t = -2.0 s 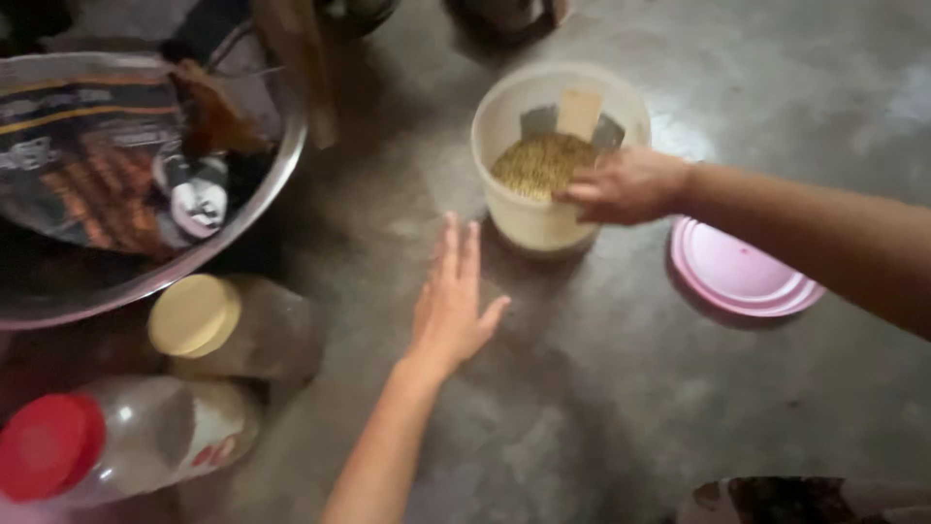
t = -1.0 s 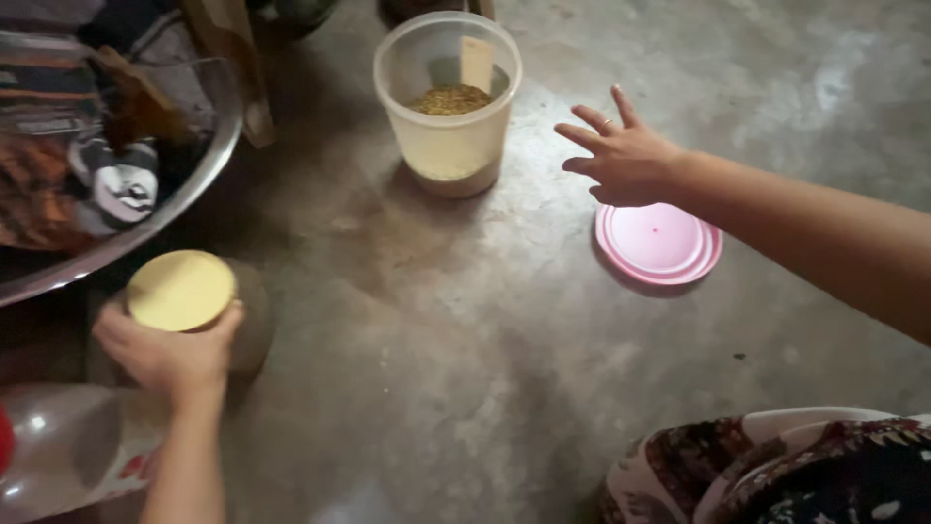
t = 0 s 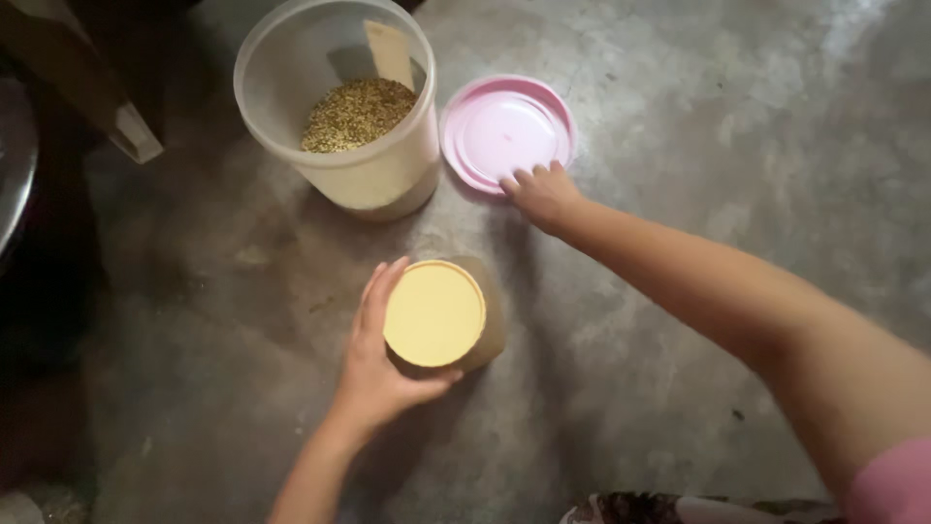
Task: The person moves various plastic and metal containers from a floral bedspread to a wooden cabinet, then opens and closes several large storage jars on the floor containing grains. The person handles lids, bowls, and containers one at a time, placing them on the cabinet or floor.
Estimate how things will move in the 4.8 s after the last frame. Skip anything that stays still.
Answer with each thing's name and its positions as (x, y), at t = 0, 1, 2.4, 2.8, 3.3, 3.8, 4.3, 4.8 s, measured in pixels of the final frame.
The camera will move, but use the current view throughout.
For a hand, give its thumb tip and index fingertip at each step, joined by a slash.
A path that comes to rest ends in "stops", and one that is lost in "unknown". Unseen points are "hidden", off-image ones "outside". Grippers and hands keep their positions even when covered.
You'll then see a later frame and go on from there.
round pink lid: (508, 135) (498, 117) stops
yellow jar lid: (433, 313) (460, 325) (449, 317) (466, 292) (486, 313) (496, 318) (494, 353) (570, 310)
brownish square plastic jar: (468, 317) (461, 338) (446, 341) (450, 315) (465, 331) (471, 332) (466, 337) (525, 334)
left hand: (457, 370)/(399, 261) (492, 363)/(431, 259) (498, 366)/(427, 268) (492, 351)/(452, 238) (497, 360)/(468, 242) (499, 350)/(460, 236) (474, 354)/(463, 238) (547, 378)/(532, 256)
right hand: (525, 199)/(510, 184) (487, 358)/(451, 255) (452, 338)/(434, 266) (464, 304)/(461, 240) (473, 311)/(476, 251) (478, 315)/(472, 254) (493, 348)/(451, 296) (539, 329)/(565, 230)

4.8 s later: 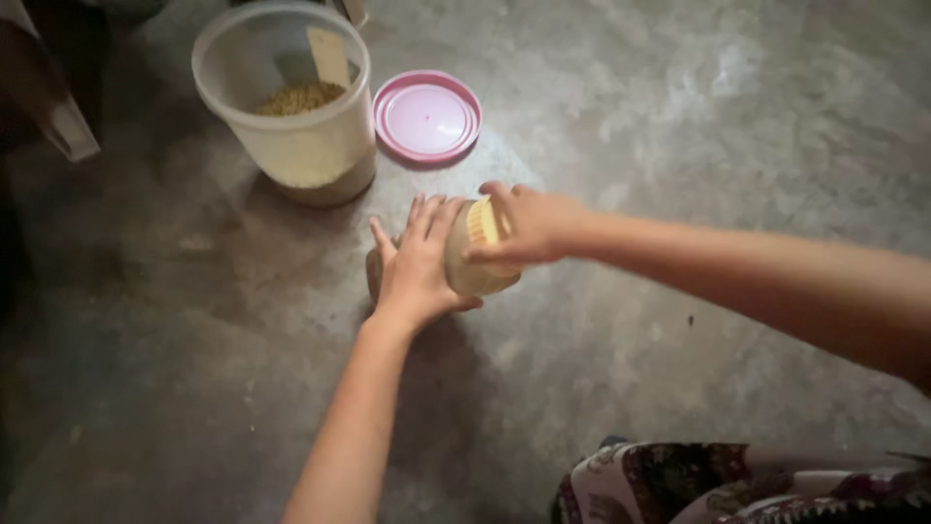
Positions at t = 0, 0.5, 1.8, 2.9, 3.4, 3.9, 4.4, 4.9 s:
yellow jar lid: (490, 233) (484, 226) (485, 223) (483, 217) (476, 216) (487, 216) (494, 217) (496, 221)
brownish square plastic jar: (457, 259) (450, 251) (450, 248) (449, 245) (444, 243) (453, 244) (458, 244) (461, 246)
left hand: (480, 308)/(458, 200) (467, 299)/(437, 185) (467, 299)/(435, 185) (465, 294)/(431, 184) (461, 294)/(426, 185) (467, 297)/(437, 186) (474, 297)/(447, 185) (474, 298)/(447, 184)
right hand: (469, 259)/(484, 187) (501, 262)/(445, 208) (529, 248)/(450, 211) (513, 266)/(452, 194) (503, 256)/(461, 177) (511, 217)/(462, 237) (496, 253)/(480, 170) (530, 262)/(474, 196)

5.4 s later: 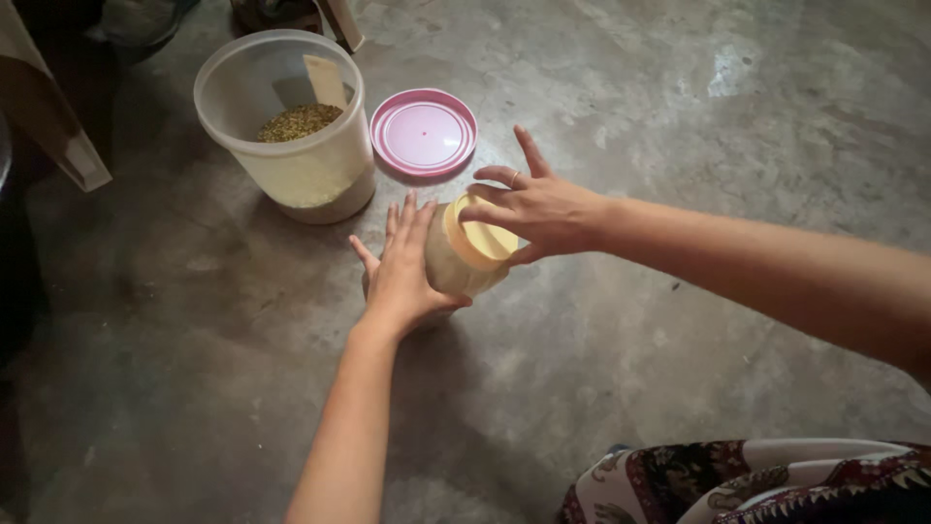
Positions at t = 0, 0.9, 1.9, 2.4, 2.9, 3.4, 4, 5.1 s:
yellow jar lid: (483, 230) (487, 237) (501, 237) (504, 244) (504, 250) (452, 133) (429, 153) (429, 153)
brownish square plastic jar: (449, 259) (452, 263) (355, 258) (291, 239) (276, 239) (250, 246) stops
red jar lid: hidden hidden hidden hidden hidden outside outside (427, 266)
clear labelled jar: hidden hidden outside outside outside outside outside (403, 323)
left hand: (469, 310)/(433, 201) (470, 314)/(438, 203) (374, 294)/(289, 227) (314, 265)/(214, 212) (311, 257)/(198, 222) (251, 315)/(172, 237) outside (429, 316)/(442, 209)
right hand: (511, 265)/(459, 212) (517, 236)/(456, 242) (544, 236)/(468, 226) (545, 251)/(472, 235) (544, 262)/(470, 242) (476, 163)/(491, 90) (489, 314)/(447, 293) (491, 240)/(447, 201)

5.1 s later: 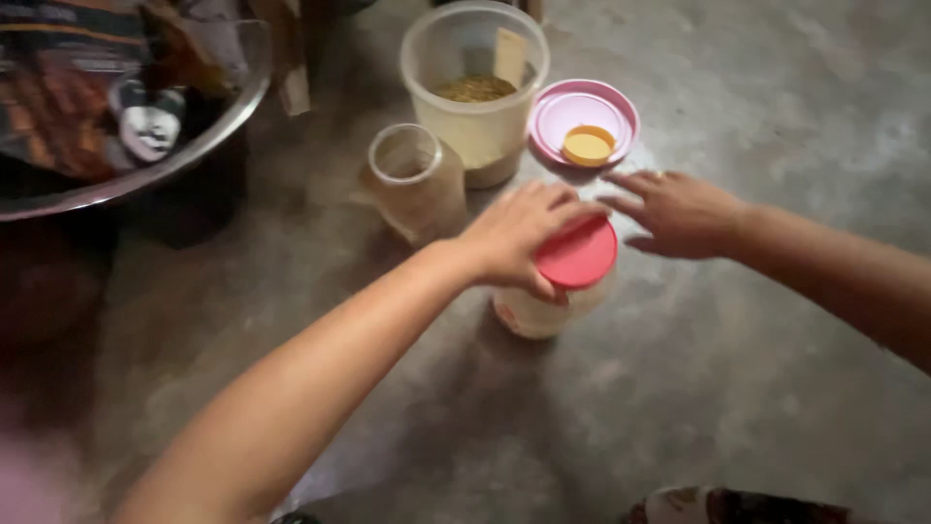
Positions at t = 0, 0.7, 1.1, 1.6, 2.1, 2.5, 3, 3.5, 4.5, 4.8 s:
red jar lid: (577, 250) (571, 205) (578, 195) (608, 226) (648, 225) (616, 226) (582, 220) (575, 216) (588, 214) (586, 207)
clear labelled jar: (547, 295) (567, 273) (562, 271) (574, 282) (611, 277) (588, 267) (570, 259) stops
left hand: (555, 299)/(602, 200) (608, 261)/(529, 149) (603, 256)/(540, 131) (616, 275)/(568, 145) (635, 315)/(593, 187) (605, 304)/(572, 189) (570, 289)/(541, 178) (568, 278)/(534, 176) (567, 271)/(533, 179) (565, 270)/(530, 181)
right hand: (629, 245)/(597, 195) (540, 235)/(546, 177) (561, 214)/(576, 169) (588, 249)/(606, 200) (612, 253)/(639, 180) (582, 248)/(591, 195) (571, 254)/(543, 207) (561, 262)/(548, 160) (613, 252)/(540, 185) (589, 242)/(565, 161)

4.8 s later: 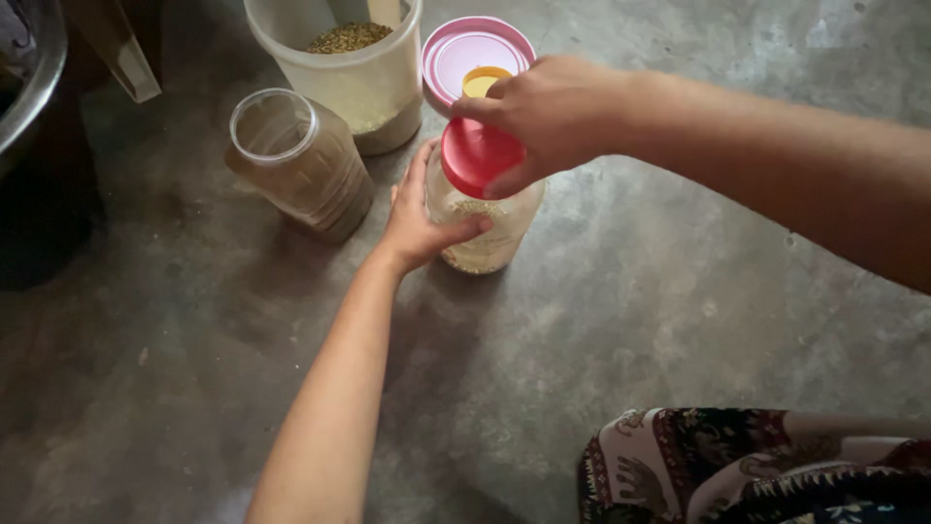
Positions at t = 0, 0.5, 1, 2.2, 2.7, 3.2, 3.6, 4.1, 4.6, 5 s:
right hand: (499, 193)/(458, 108) (532, 188)/(433, 152) (497, 197)/(445, 105) (535, 188)/(444, 141) (507, 199)/(440, 130) (528, 189)/(446, 157) (499, 195)/(454, 103) (492, 204)/(439, 101) (510, 218)/(430, 119) (538, 172)/(431, 152)

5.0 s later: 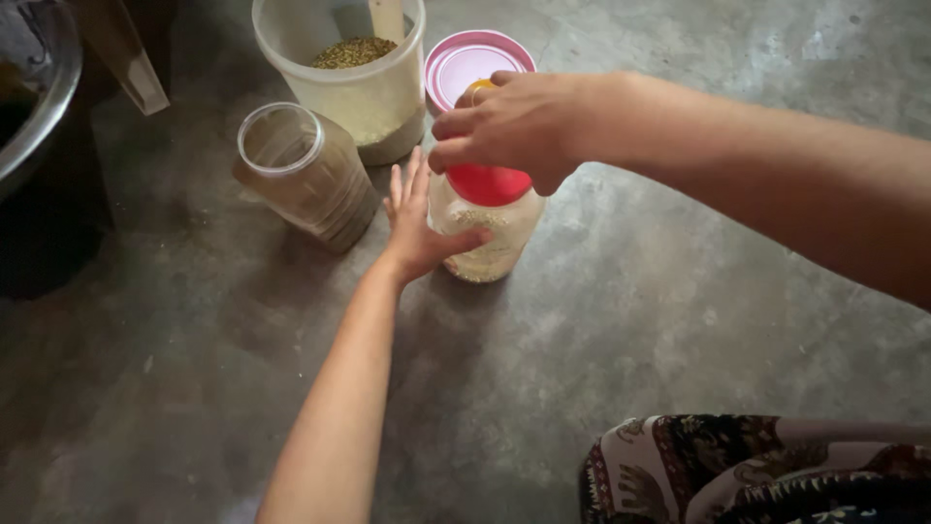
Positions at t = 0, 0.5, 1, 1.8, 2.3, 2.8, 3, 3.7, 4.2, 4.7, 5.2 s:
brownish square plastic jar: (304, 176) (304, 176) (304, 176) (304, 176) (304, 176) (304, 176) (304, 176) (292, 174) (239, 301) outside outside
red jar lid: (489, 173) (602, 167) (548, 127) (523, 200) (521, 181) stops
clear labelled jar: (484, 223) (487, 209) (485, 207) (471, 251) outside outside outside outside stops
left hand: (488, 242)/(432, 151) (486, 245)/(437, 157) (486, 242)/(434, 155) (483, 293)/(412, 195) (99, 395)/outside outside outside (358, 217)/(349, 146) (267, 278)/(246, 230) outside outside
right hand: (538, 183)/(434, 164) (606, 192)/(564, 138) (562, 174)/(555, 121) (539, 255)/(491, 197) (393, 336)/(298, 261) (407, 315)/(317, 266) (415, 320)/(330, 283) (501, 306)/(426, 260) (482, 341)/(396, 300) (441, 335)/(364, 296) (407, 183)/(352, 113)

